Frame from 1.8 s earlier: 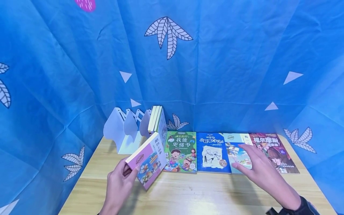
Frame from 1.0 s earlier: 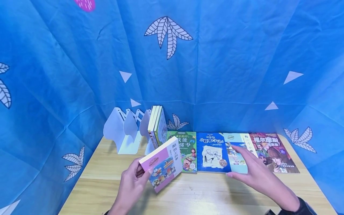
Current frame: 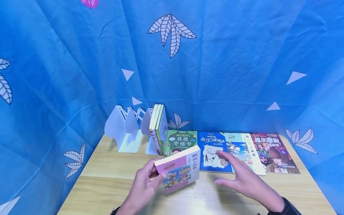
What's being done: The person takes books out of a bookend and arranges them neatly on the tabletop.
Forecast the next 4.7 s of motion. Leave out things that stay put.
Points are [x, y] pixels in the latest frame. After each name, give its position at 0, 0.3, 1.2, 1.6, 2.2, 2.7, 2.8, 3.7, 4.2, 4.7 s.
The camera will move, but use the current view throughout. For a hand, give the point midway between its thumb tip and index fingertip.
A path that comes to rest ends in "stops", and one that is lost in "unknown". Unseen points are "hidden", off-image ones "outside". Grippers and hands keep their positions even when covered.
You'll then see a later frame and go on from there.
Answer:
pink and white illustrated book: [179, 170] [185, 171] [196, 176] [199, 176] [200, 177] [204, 176] [205, 176] [231, 169] [243, 172] [256, 176]
left hand: [164, 168] [169, 169] [179, 172] [182, 173] [183, 171] [182, 169] [181, 168] [150, 144] [144, 139] [145, 133]
right hand: [212, 166] [208, 167] [205, 173] [205, 174] [207, 175] [212, 175] [214, 174] [241, 165] [253, 167] [266, 167]

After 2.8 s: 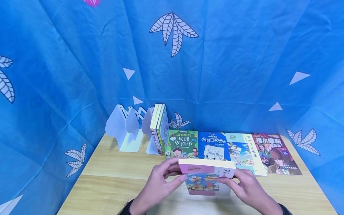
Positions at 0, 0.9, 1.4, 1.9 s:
pink and white illustrated book: [206, 177] [232, 170] [245, 173] [258, 177]
left hand: [182, 168] [151, 144] [145, 138] [146, 133]
right hand: [215, 175] [243, 166] [255, 167] [267, 168]

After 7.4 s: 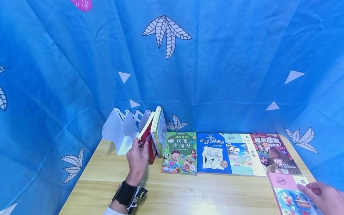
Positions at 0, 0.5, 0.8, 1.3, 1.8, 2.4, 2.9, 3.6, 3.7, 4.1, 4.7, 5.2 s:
red Diary of a Wimpy Kid book: [148, 137] [147, 141] [145, 145] [144, 153] [141, 161] [143, 168] [152, 168] [165, 171] [167, 171] [172, 170] [180, 171] [188, 176]
left hand: [141, 141] [138, 143] [135, 146] [131, 152] [126, 158] [126, 164] [134, 164] [146, 166] [147, 166] [153, 167] [159, 167] [166, 170]

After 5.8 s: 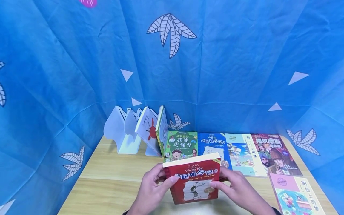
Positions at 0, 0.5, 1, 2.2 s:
red Diary of a Wimpy Kid book: [193, 179] [196, 180] [204, 177] [235, 186]
left hand: [173, 171] [174, 169] [171, 165] [145, 153]
right hand: [205, 175] [209, 178] [218, 176] [246, 184]

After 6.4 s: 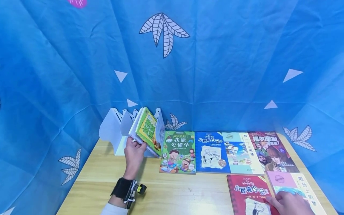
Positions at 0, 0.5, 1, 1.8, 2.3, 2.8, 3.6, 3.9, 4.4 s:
pale book with red deer cover: [138, 132] [138, 132] [141, 140] [140, 149] [138, 152] [143, 156] [163, 168] [167, 170] [177, 172]
left hand: [138, 140] [138, 140] [135, 145] [127, 152] [124, 156] [127, 160] [143, 168] [149, 170] [157, 171]

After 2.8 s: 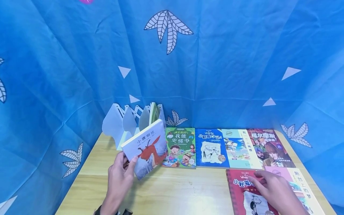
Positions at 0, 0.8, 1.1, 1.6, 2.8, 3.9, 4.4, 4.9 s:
pale book with red deer cover: [146, 150] [165, 161] [169, 163] [179, 165] [195, 177] [196, 176] [199, 181] [202, 185]
left hand: [130, 154] [146, 161] [151, 163] [160, 164] [176, 170] [171, 164] [157, 154] [136, 141]
right hand: [247, 177] [232, 174] [227, 173] [217, 173] [203, 174] [205, 172] [205, 178] [207, 183]

